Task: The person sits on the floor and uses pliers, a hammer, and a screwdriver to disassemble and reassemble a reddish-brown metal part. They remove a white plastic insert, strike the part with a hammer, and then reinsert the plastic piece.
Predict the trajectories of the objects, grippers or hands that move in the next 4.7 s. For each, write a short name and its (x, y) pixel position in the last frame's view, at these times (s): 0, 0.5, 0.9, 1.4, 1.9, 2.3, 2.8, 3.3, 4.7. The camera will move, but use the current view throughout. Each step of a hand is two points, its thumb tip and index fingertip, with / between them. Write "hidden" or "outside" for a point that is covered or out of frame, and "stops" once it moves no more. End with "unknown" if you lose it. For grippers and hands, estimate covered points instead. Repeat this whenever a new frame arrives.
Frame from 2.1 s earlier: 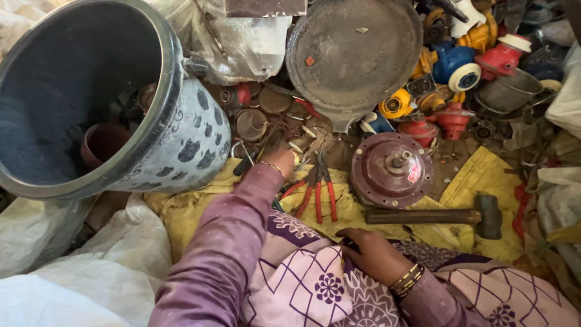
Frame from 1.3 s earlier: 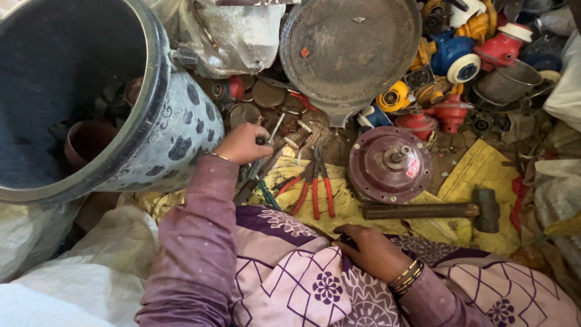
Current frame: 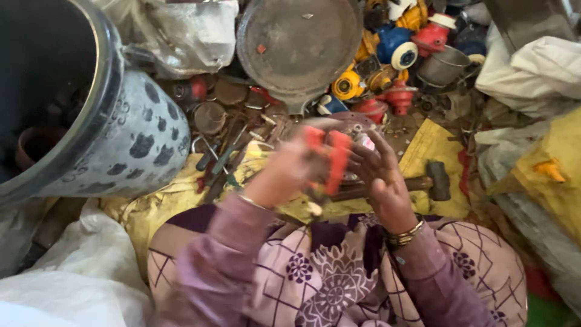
red-handled pliers: (325, 165) (373, 193) (415, 147) (393, 152) (391, 155) (388, 152) (392, 153) (370, 182) (311, 187)
left hand: (327, 153)/(337, 138) (355, 153)/(353, 142) (346, 177)/(333, 126) (348, 172)/(333, 125) (349, 171)/(334, 125) (349, 170)/(334, 124) (349, 168)/(336, 123) (321, 162)/(312, 154) (236, 143)/(235, 142)
right hand: (381, 185)/(373, 139) (370, 175)/(355, 165) (451, 116)/(421, 138) (414, 133)/(389, 146) (400, 139)/(386, 150) (379, 142)/(375, 153) (390, 135)/(386, 143) (358, 189)/(355, 181) (298, 221)/(295, 208)

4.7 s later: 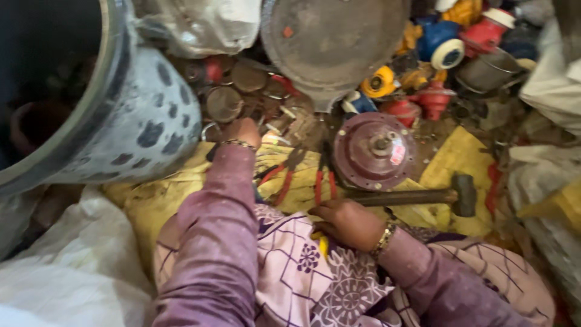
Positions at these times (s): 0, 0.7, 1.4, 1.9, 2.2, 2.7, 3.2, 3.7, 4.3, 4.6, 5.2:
reddish-brown round metal motor housing: (374, 152) (376, 156) (400, 146) (384, 131) (390, 135) (391, 131) (383, 132) (359, 151) stops
white round plastic insert: hidden hidden (424, 136) (405, 116) (410, 119) (404, 114) (398, 116) (365, 146) (366, 148) (366, 147) (371, 148)
left hand: (252, 133)/(250, 132) (346, 150)/(340, 150) (358, 150)/(355, 121) (364, 167)/(353, 136) (364, 138)/(346, 117) (363, 133)/(358, 117) (362, 124)/(365, 111) (324, 115)/(332, 126) (327, 120)/(335, 124) stops
right hand: (316, 229)/(313, 214) (412, 142)/(410, 146) (407, 173)/(418, 150) (400, 165)/(422, 142) (391, 166)/(427, 133) (432, 135)/(417, 133) (415, 138)/(406, 138) (377, 183)/(384, 170) (362, 160)/(382, 139) (359, 158)/(378, 135) (380, 154)/(384, 136)

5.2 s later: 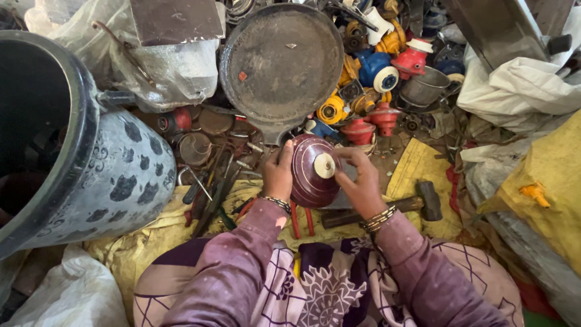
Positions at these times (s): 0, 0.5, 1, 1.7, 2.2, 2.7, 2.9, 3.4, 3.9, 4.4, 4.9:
reddish-brown round metal motor housing: (313, 171) (313, 172) (314, 171) (304, 158) (304, 158) (304, 158) (304, 158) (315, 162) stops
long green-handled screwdriver: (216, 205) (216, 205) (216, 205) hidden hidden (267, 209) (293, 214) (410, 212) (404, 216) (390, 184) (379, 170)
white round plastic insert: (324, 165) (321, 166) (322, 166) (311, 149) (311, 149) (311, 149) (311, 149) (324, 153) (330, 161) stops
left hand: (289, 145)/(293, 149) (288, 144)/(293, 147) (292, 145)/(295, 147) (253, 137)/(238, 152) (139, 100)/(134, 103) (126, 100)/(134, 101) (162, 104)/(165, 105) (315, 151)/(278, 145) (316, 165)/(293, 141) (313, 164)/(300, 145) (314, 161)/(307, 143)
right hand: (334, 170)/(335, 153) (332, 168)/(338, 162) (331, 167)/(336, 162) (294, 247)/(288, 240) (258, 225)/(257, 215) (270, 208)/(278, 209) (331, 217)/(326, 222) (426, 229)/(419, 217) (413, 235)/(416, 215) (406, 202)/(407, 184) (398, 188)/(397, 168)

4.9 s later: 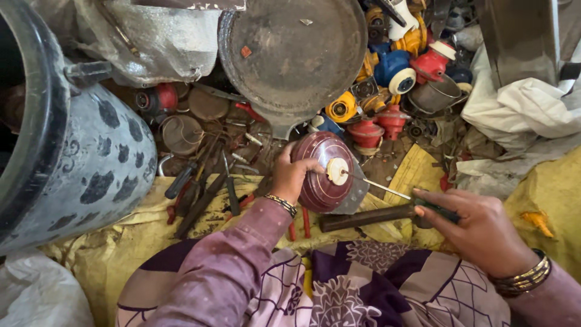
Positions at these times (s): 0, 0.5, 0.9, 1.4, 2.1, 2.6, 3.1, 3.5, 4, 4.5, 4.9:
long green-handled screwdriver: (413, 200) (416, 179) (396, 172) (415, 174) (413, 178) (406, 168) (414, 167) (404, 169) (416, 173) (452, 180) (368, 169)
left hand: (318, 166)/(310, 144) (325, 153)/(313, 142) (325, 150)/(313, 140) (330, 152)/(316, 140) (328, 151)/(313, 140) (332, 150)/(313, 141) (332, 148)/(316, 137) (332, 148)/(317, 138) (333, 146)/(317, 138) (333, 148)/(318, 139) (328, 150)/(317, 139)
right hand: (417, 212)/(417, 190) (431, 194)/(412, 174) (453, 191)/(400, 164) (420, 173)/(437, 182) (416, 180)/(440, 188) (434, 162)/(444, 161) (456, 174)/(466, 170) (437, 171)/(442, 149) (452, 179)/(462, 170) (439, 194)/(446, 181) (350, 168)/(358, 163)

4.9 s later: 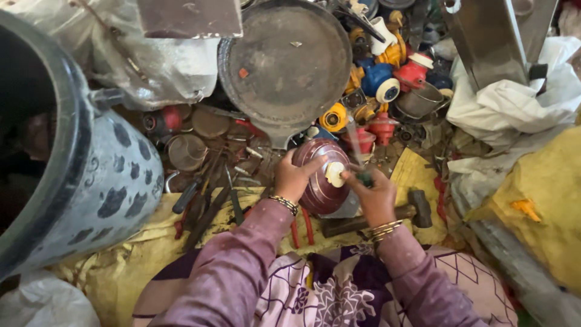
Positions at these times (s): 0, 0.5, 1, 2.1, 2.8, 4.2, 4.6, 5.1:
reddish-brown round metal motor housing: (321, 176) (324, 177) (324, 176) (321, 177) (320, 173) (360, 173) (353, 172) (350, 175)
long green-handled screwdriver: (361, 173) (393, 167) (378, 170) (355, 189) (346, 186) (449, 239) stops
white round plastic insert: (336, 174) (353, 187) hidden (377, 179) (377, 179) hidden hidden hidden
wooden-handled hammer: (392, 215) (392, 215) (392, 215) (392, 215) (392, 215) (392, 215) (378, 223) (379, 220)
left hand: (324, 158)/(312, 149) (324, 161)/(314, 152) (322, 161)/(311, 150) (280, 143)/(276, 143) (288, 143)/(298, 145) (329, 193)/(331, 186) (336, 192)/(334, 192) (327, 195)/(327, 195)
right hand: (345, 174)/(352, 169) (383, 172)/(388, 171) (366, 177)/(363, 179) (354, 197)/(360, 194) (345, 197)/(355, 195) (392, 221)/(397, 225) (374, 210)/(383, 212) (371, 200)/(418, 198)

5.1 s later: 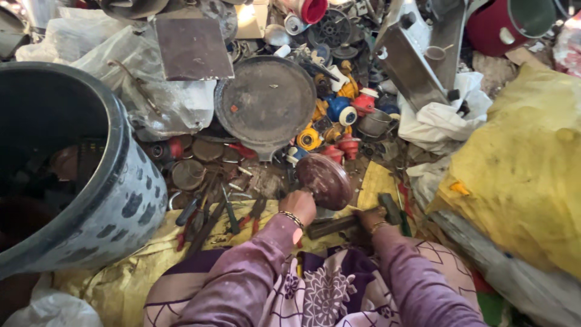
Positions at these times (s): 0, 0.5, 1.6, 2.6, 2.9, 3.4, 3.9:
wooden-handled hammer: (356, 221) (396, 218) (449, 191) (353, 194) (426, 164) (366, 189) (360, 192)
right hand: (346, 204)/(383, 197) (390, 197)/(388, 202) (431, 225)/(452, 189) (353, 217)/(363, 189) (412, 210)/(421, 185) (365, 219)/(375, 192) (365, 215)/(374, 200)

